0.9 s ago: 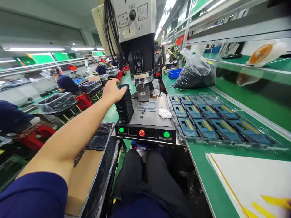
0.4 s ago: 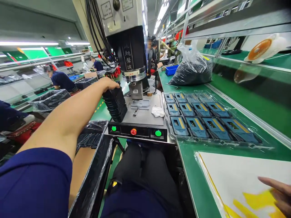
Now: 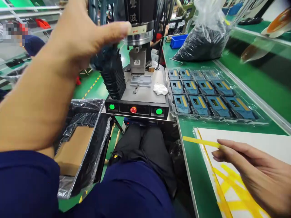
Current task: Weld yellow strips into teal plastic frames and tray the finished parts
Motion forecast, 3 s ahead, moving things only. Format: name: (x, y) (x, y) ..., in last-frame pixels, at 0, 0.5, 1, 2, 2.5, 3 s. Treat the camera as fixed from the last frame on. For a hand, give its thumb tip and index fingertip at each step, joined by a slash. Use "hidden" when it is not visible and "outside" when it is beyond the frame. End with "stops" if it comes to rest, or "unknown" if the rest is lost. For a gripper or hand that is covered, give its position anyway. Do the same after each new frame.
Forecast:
teal plastic frame: (99, 33) (134, 145) (138, 140) (138, 135) stops
yellow strip: (201, 142) (142, 130) (139, 130) (133, 132) (134, 134) (135, 135)
left hand: (108, 19)/(103, 17) (132, 136)/(133, 136) (129, 129)/(137, 131) (129, 129)/(138, 129) stops
right hand: (212, 143)/(210, 144) (147, 128)/(149, 131) (143, 131)/(141, 131) (138, 139)/(135, 138) (139, 140)/(135, 138) (136, 141)/(136, 130)

